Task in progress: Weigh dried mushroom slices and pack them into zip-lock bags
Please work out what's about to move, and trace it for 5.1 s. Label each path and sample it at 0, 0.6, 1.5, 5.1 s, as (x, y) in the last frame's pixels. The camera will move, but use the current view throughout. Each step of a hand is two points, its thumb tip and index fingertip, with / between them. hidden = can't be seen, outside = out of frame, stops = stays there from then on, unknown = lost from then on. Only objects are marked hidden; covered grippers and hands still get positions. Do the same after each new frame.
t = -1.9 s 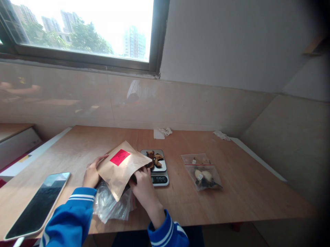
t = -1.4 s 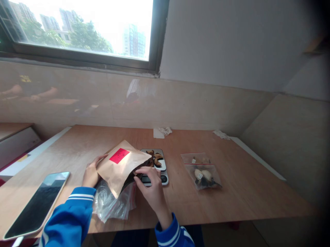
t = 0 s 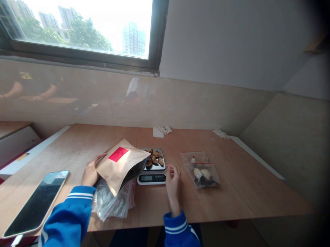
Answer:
brown paper pouch with red label: (121, 163) (121, 162) hidden (106, 140)
right hand: (170, 168)/(167, 167) (169, 168)/(166, 168) (131, 186)/(129, 171) (170, 167)/(165, 164)

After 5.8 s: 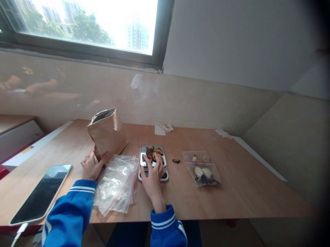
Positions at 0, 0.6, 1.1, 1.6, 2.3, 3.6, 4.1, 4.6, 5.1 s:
clear zip-lock bag: (118, 182) (118, 182) (118, 182) (120, 179) (127, 170) (128, 165) stops
dried mushroom slice: (161, 159) (161, 159) (161, 159) (161, 159) (161, 159) (162, 162) (183, 154) (130, 158) (131, 158)
left hand: (107, 154)/(100, 150) (106, 154)/(101, 149) (104, 153)/(92, 146) (123, 189)/(130, 173) (129, 172)/(128, 160) (119, 157)/(120, 152) (120, 158)/(124, 151) stops
right hand: (145, 168)/(145, 157) (148, 165)/(146, 159) (178, 172)/(181, 168) (179, 173)/(180, 170) (137, 172)/(139, 165) (163, 167)/(161, 160) (191, 168)/(192, 163) (155, 164)/(152, 155) (152, 168)/(147, 165)

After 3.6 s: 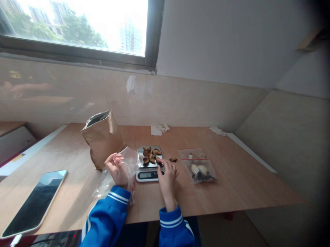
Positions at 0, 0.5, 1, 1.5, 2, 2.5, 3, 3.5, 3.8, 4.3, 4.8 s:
dried mushroom slice: (159, 162) (178, 154) (127, 160) (127, 161) (128, 161) (127, 162) (128, 163) (128, 164) (128, 164) (127, 164) hidden
dried mushroom slice: (146, 161) (146, 161) (146, 161) (147, 163) (152, 159) (141, 164) (134, 168) (134, 169) (134, 170) (133, 170) hidden
dried mushroom slice: (152, 159) (152, 159) hidden hidden hidden hidden (151, 162) (155, 159) (140, 164) (141, 167) (123, 164)
left hand: (116, 160)/(116, 155) (117, 161)/(120, 153) (117, 159)/(120, 153) (118, 158)/(121, 154) (117, 159)/(121, 155) (117, 160)/(121, 155) (114, 161)/(121, 156) (113, 163)/(121, 157) (115, 164)/(122, 158) (113, 165)/(121, 159) (105, 164)/(113, 154)
right hand: (160, 167)/(158, 161) (186, 167)/(188, 161) (152, 165)/(149, 156) (149, 169)/(144, 166) (156, 164)/(154, 161) (149, 167)/(145, 166) (151, 169)/(150, 159) (157, 163)/(158, 159) (145, 166)/(146, 162) (159, 163)/(153, 162) (142, 163)/(138, 158)

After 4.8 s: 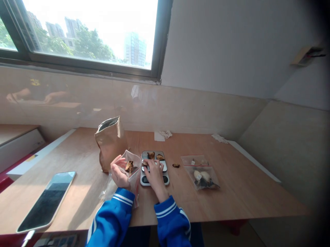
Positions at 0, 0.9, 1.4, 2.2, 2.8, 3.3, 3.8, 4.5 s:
clear zip-lock bag: (130, 168) (132, 168) (132, 168) (133, 167) (133, 167) (134, 167) (139, 163) (151, 175)
dried mushroom slice: (151, 155) (151, 157) (150, 160) (134, 161) (134, 161) (133, 160) (136, 156) hidden
dried mushroom slice: (160, 157) hidden hidden hidden (158, 153) (136, 165) (139, 160) hidden
left hand: (113, 165)/(120, 157) (118, 164)/(126, 156) (118, 164)/(126, 157) (120, 163)/(126, 156) stops
right hand: (146, 166)/(143, 161) (153, 160)/(151, 151) (153, 162)/(150, 158) (153, 160)/(151, 153) (157, 158)/(159, 153) (153, 166)/(148, 161) (146, 172)/(150, 160) (163, 169)/(157, 166)

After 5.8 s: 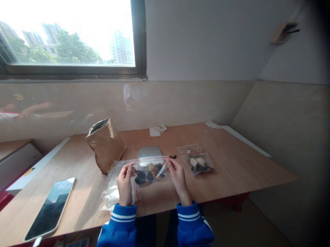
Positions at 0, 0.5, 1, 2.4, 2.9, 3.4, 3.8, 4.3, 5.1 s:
left hand: (132, 166)/(133, 165) (132, 165)/(133, 165) (134, 167)/(135, 167) (134, 168)/(135, 169) (138, 169)/(136, 169) (138, 170)/(136, 170) (140, 170)/(139, 169) (143, 171)/(142, 171) (142, 171)/(142, 171)
right hand: (168, 160)/(163, 160) (167, 161)/(164, 161) (166, 163)/(162, 163) (168, 163)/(165, 163) (166, 164)/(165, 164) (166, 164)/(166, 164) (166, 165)/(166, 163) (164, 165)/(162, 164) (164, 168)/(163, 167)

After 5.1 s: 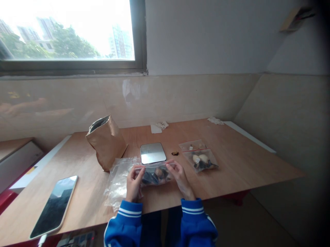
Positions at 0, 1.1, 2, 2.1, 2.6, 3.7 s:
left hand: (144, 169)/(145, 169) (147, 172)/(147, 174) (149, 172)/(149, 172) stops
right hand: (167, 165)/(166, 164) (163, 166)/(163, 166) (160, 169)/(159, 170) (160, 169)/(159, 171) (159, 169)/(158, 169) (155, 170)/(154, 171)

